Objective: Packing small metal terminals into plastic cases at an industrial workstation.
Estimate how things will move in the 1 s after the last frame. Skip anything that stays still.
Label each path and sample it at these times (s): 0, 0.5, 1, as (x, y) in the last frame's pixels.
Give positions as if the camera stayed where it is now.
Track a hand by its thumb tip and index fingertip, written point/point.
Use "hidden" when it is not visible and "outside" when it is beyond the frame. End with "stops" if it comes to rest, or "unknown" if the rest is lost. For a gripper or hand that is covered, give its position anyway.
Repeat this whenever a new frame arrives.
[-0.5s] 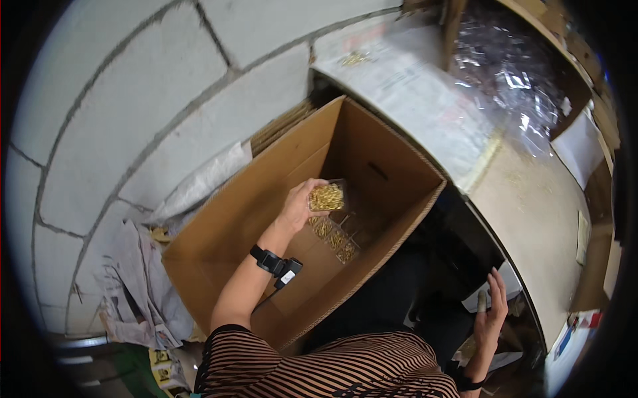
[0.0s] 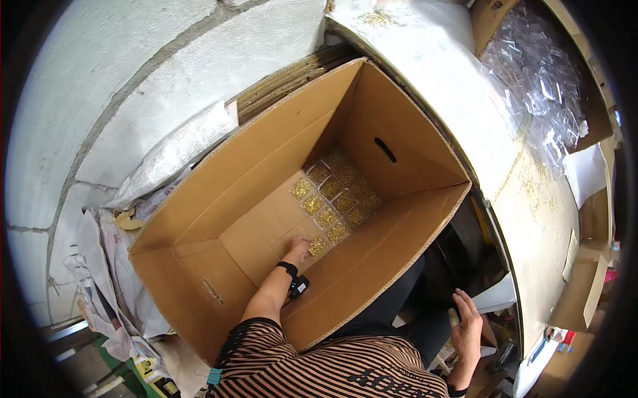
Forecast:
left hand: (308, 244)/(312, 241) (323, 236)/(323, 235) (434, 117)/(433, 118)
right hand: (457, 315)/(458, 295) (468, 315)/(475, 300) (494, 196)/(500, 172)

